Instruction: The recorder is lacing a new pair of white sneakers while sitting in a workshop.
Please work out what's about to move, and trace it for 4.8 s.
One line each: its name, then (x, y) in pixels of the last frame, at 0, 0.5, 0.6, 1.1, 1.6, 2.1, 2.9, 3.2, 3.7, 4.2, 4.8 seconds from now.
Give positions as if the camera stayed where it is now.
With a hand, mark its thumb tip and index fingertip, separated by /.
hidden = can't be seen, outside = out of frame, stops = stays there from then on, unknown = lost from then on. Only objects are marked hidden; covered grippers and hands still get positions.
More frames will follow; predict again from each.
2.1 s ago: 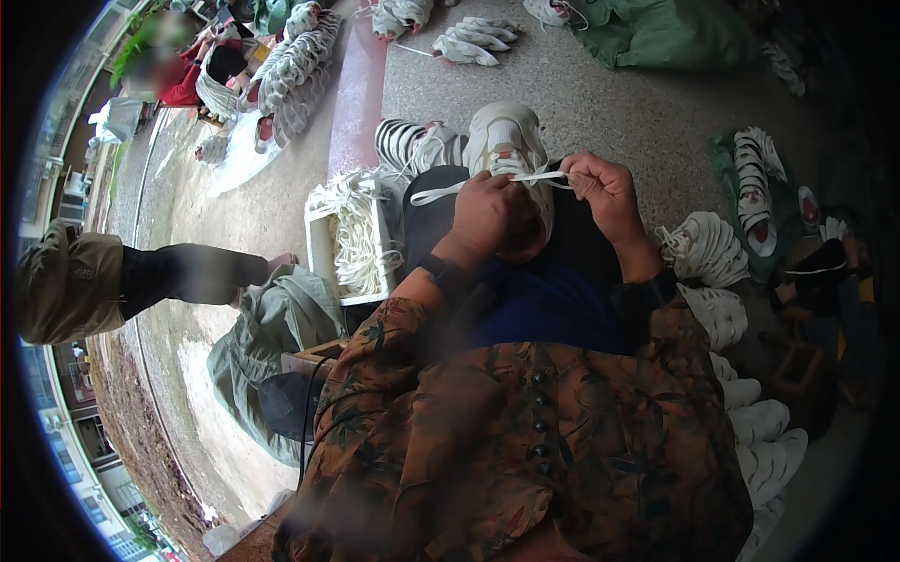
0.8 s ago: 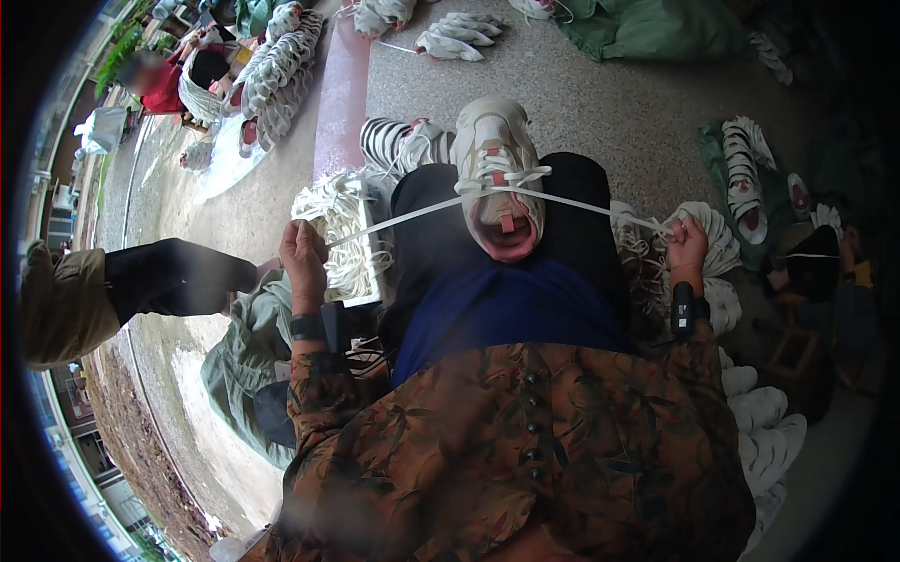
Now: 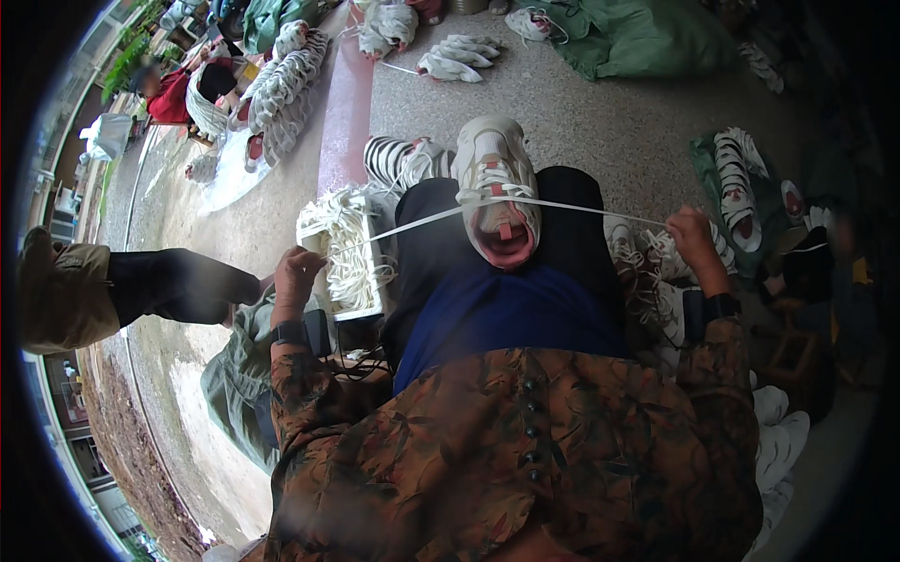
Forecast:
white sneaker upper with pink lining: (496, 191) (497, 191) (497, 191) (495, 190) (497, 189) (498, 190) (502, 189) (502, 190) (502, 189) (497, 168) (498, 190)
white flat shoelace: (498, 198) (499, 195) (498, 193) (492, 193) (492, 192) (492, 193) (495, 192) (496, 191) (497, 188) (496, 178) (494, 198)
left hand: (320, 262)/(316, 260) (461, 229)/(464, 237) (475, 220)/(475, 230) (463, 200)/(467, 207) (466, 207)/(470, 206) (466, 207)/(465, 205) (471, 208)/(469, 207) (473, 209)/(473, 207) (473, 209)/(473, 207) (529, 224)/(523, 216) (473, 253)/(469, 250)
right hand: (669, 227)/(673, 227) (536, 198)/(536, 200) (529, 195)/(529, 197) (519, 199)/(523, 195) (511, 195)/(513, 191) (518, 214)/(525, 205) (532, 207)/(531, 198) (538, 205)/(539, 196) (538, 201)/(541, 202) (538, 201)/(544, 206) (528, 203)/(536, 208)

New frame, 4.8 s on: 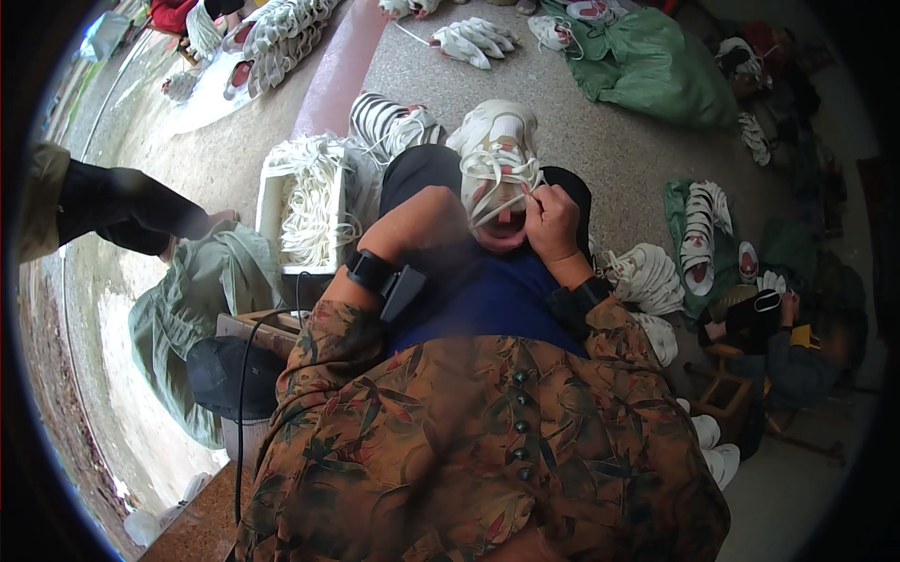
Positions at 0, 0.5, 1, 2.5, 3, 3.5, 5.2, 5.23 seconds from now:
white sneaker upper with pink lining: (499, 174) (498, 164) (498, 160) (504, 186) (585, 167) (551, 162) hidden hidden
white flat shoelace: (498, 180) (488, 172) (495, 167) (507, 183) (615, 154) (569, 159) hidden hidden
white sneaker upper with pink lining: hidden hidden hidden (500, 125) (499, 158) (455, 119) (504, 159) (504, 161)
left hand: (462, 229)/(457, 225) (458, 177)/(458, 175) (466, 181)/(467, 177) (462, 179)/(452, 156) (504, 237)/(512, 232) (432, 170)/(429, 154) (495, 187)/(488, 154) (496, 188)/(489, 154)
right hand: (530, 194)/(536, 201) (489, 197)/(486, 204) (488, 200)/(481, 196) (509, 237)/(511, 225) (569, 213)/(580, 199) (540, 232)/(547, 213) (499, 194)/(523, 162) (501, 194)/(525, 163)

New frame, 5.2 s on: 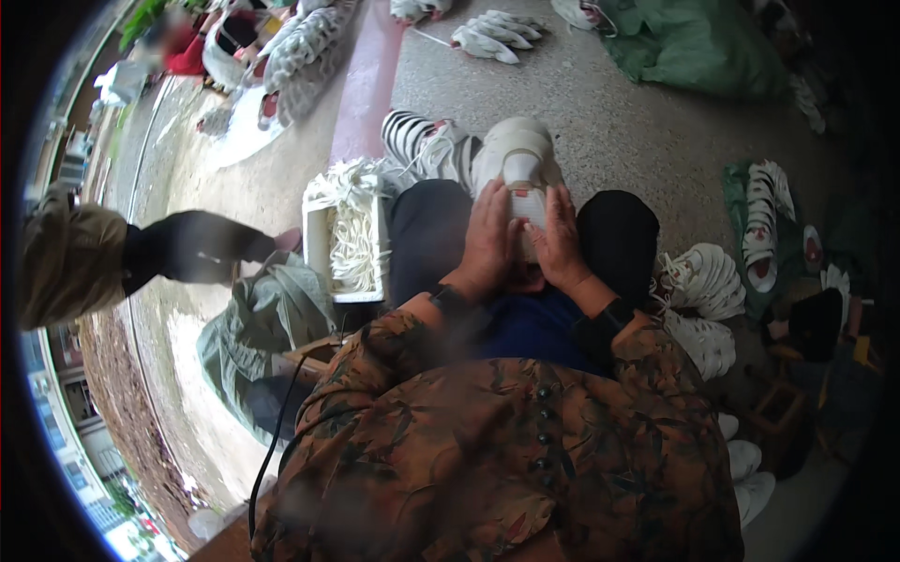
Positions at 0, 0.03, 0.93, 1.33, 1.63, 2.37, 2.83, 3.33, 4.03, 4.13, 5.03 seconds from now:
white flat shoelace: hidden hidden hidden hidden (358, 203) (408, 294) (475, 203) (434, 239) (431, 230) (433, 229) (423, 232)
left hand: (517, 222)/(505, 187) (519, 222)/(506, 188) (386, 222)/(374, 212) (388, 214)/(380, 207) (374, 199)/(374, 199) (535, 308)/(543, 298) (358, 203)/(361, 194) (543, 241)/(539, 199) (516, 204)/(516, 202) (516, 201)/(515, 201) (503, 195)/(502, 189)
right hand: (525, 226)/(548, 187) (527, 226)/(551, 187) (620, 217)/(630, 199) (621, 216)/(629, 197) (621, 215)/(630, 196) (558, 292)/(554, 292) (604, 222)/(606, 226) (527, 233)/(533, 233) (533, 193)/(540, 188) (534, 193)/(539, 188) (531, 181)/(538, 172)

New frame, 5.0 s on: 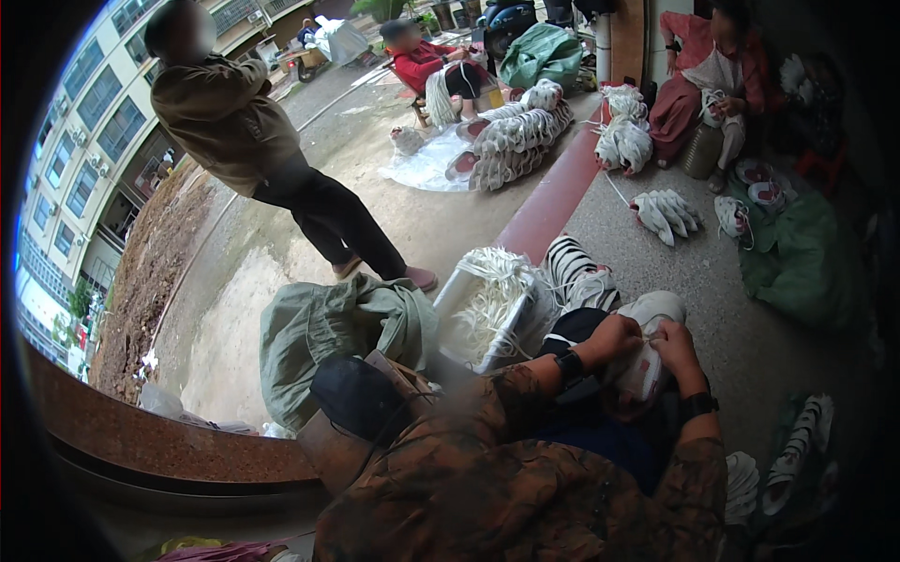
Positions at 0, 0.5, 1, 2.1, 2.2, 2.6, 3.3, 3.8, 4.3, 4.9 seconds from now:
white flat shoelace: (562, 340) (642, 338) (645, 337) (651, 343) (651, 343) (650, 339) (651, 337) (572, 332) (650, 345) (650, 344)
left hand: (637, 342)/(637, 338) (636, 337)/(633, 334) (628, 333)/(628, 333) (638, 345)/(643, 342) (639, 345)/(643, 343) (643, 343)/(640, 335) (640, 349)/(641, 342) (638, 346)/(638, 342) (616, 335)/(623, 325) (491, 245)/(494, 249)
right hand: (655, 342)/(663, 338) (648, 343)/(661, 341) (648, 343)/(657, 342) (654, 353)/(660, 346) (655, 353)/(660, 346) (653, 348)/(660, 341) (655, 348)/(661, 341) (657, 342)/(658, 341) (681, 365)/(681, 360) unknown

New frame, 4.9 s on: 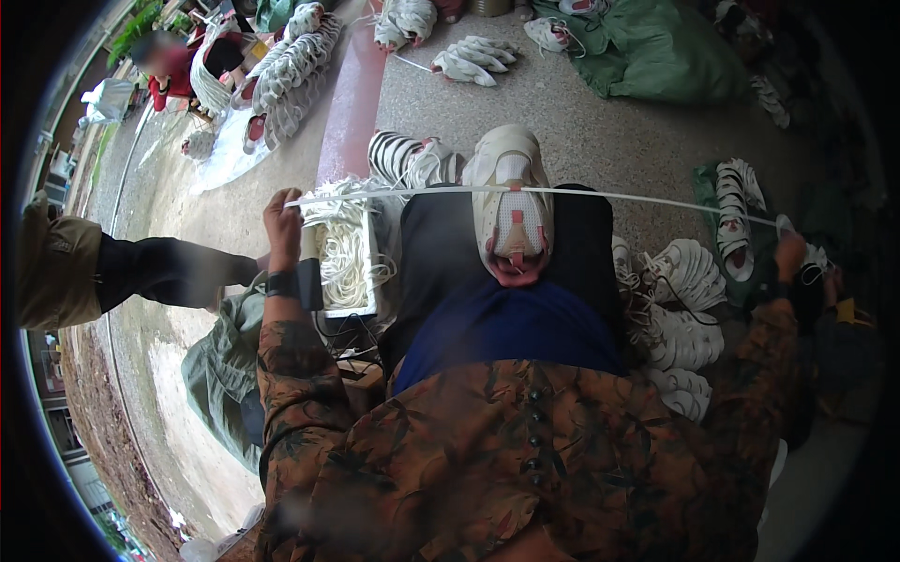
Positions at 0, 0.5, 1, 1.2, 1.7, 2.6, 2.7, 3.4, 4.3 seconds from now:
white flat shoelace: (512, 190) (511, 189) (509, 190) (508, 190) (500, 193) (473, 201) (473, 200) (481, 200) (495, 199)
left hand: (295, 193)/(301, 195) (286, 274)/(280, 280) (437, 204)/(435, 230) (470, 206)/(468, 227) (478, 214)/(479, 226) (523, 218)/(513, 209) (525, 219)/(513, 207) (496, 251)/(492, 245) (487, 184)/(489, 187)
right hand: (791, 232)/(790, 238) (706, 227)/(714, 238) (539, 177)/(545, 182) (533, 184)/(538, 191) (523, 187)/(533, 189) (528, 194)/(527, 189) (529, 194)/(528, 191) (530, 198)/(533, 196) (510, 206)/(511, 195)

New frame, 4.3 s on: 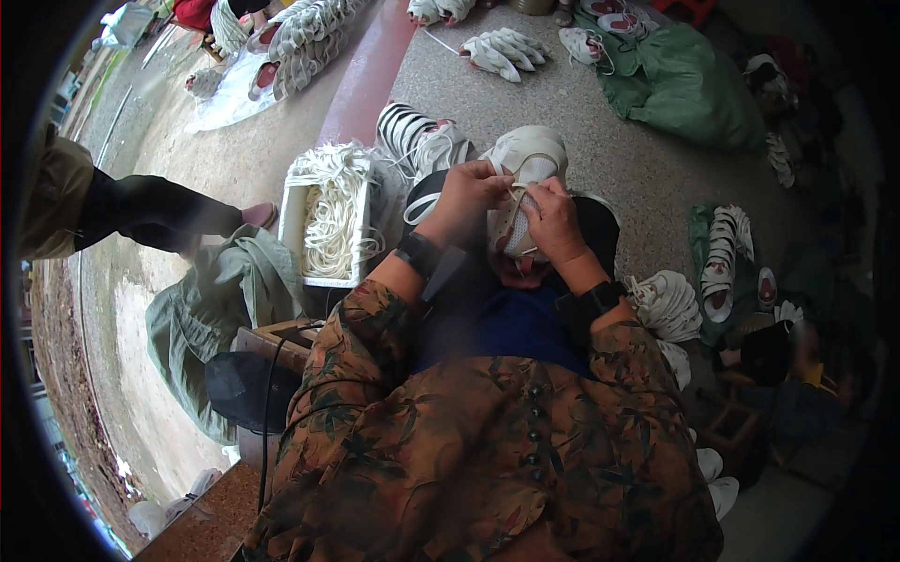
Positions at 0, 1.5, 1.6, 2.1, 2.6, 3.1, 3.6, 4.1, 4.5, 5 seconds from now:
white flat shoelace: (512, 197) (516, 187) (517, 187) (440, 200) (433, 202) (577, 208) (569, 225) (571, 225) (571, 223) (562, 216)
left hand: (509, 180)/(510, 183) (515, 184)/(506, 178) (514, 184)/(505, 180) (518, 203)/(512, 198) (508, 198)/(501, 194) (503, 187)/(489, 166) (500, 172)/(507, 171) (496, 158)/(502, 158) (476, 143)/(483, 143) (434, 135)/(440, 148)
right hand: (525, 207)/(528, 196) (532, 195)/(528, 191) (534, 193)/(528, 189) (524, 194)/(525, 194) (519, 198)/(520, 197) (771, 302)/(770, 302) (741, 309)/(739, 290) (733, 308)/(727, 294) (712, 298)/(700, 292) (707, 294)/(696, 289)

